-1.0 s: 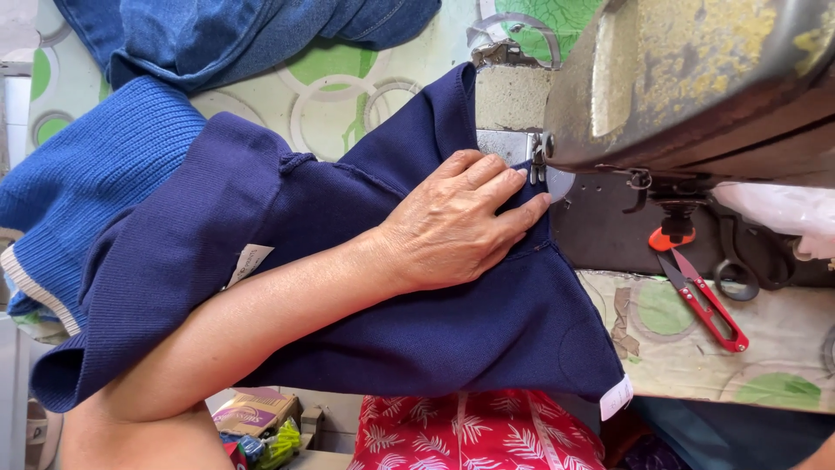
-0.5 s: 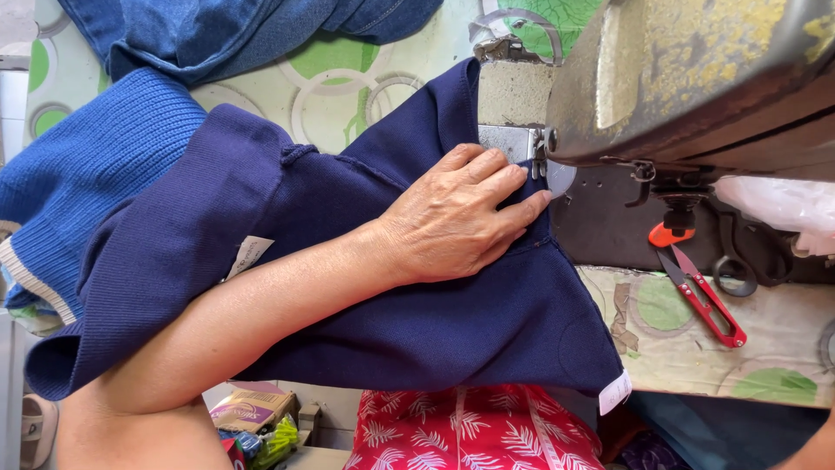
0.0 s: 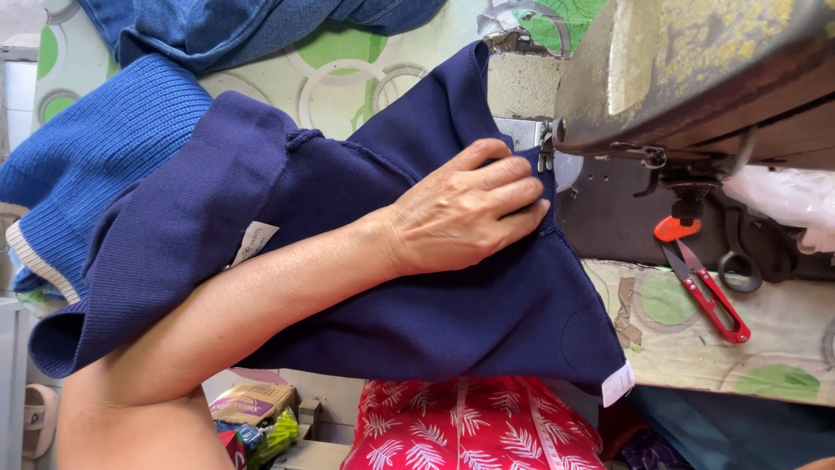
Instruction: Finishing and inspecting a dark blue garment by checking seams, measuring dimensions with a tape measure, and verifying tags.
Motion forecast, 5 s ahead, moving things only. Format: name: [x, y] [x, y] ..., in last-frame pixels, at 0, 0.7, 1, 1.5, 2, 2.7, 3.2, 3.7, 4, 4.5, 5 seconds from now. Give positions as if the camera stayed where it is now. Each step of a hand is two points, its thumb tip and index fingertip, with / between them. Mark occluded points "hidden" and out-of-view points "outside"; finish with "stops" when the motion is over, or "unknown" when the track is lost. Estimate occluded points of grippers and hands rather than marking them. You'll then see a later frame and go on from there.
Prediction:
dark blue knit garment: [352, 206] [355, 223] [355, 221] [355, 212] [354, 202] [358, 188] [359, 176] [374, 195] [366, 199] [407, 229] [361, 220]
left hand: [544, 206]/[540, 204] [532, 244]/[534, 241] [536, 247]/[526, 243] [538, 235]/[527, 233] [538, 215]/[527, 214] [542, 193]/[527, 197] [544, 176]/[529, 184] [544, 164]/[527, 171] [487, 229]/[512, 191] [332, 298]/[316, 248] [241, 49]/[276, 84]

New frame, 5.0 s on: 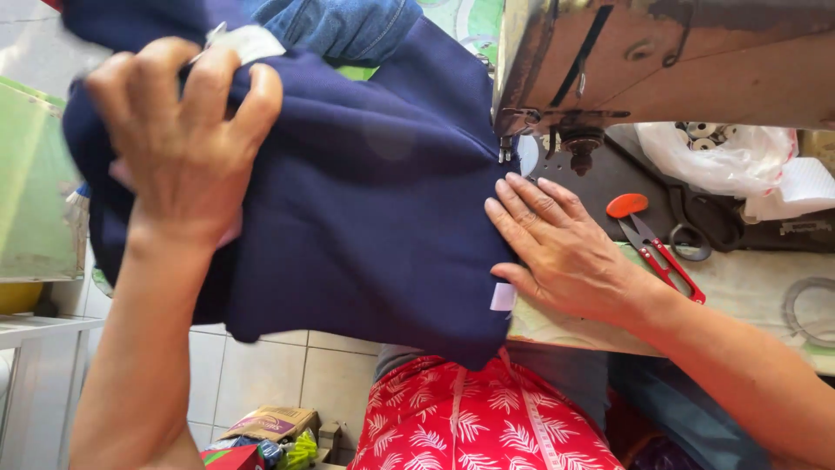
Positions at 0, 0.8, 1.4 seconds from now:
dark blue knit garment: [333, 189] [316, 193] [321, 200]
left hand: [246, 66]/[267, 87] [487, 213]/[486, 183] [485, 207]/[484, 173]
right hand: [494, 265]/[491, 202] [507, 223]/[505, 192] [505, 222]/[501, 188]

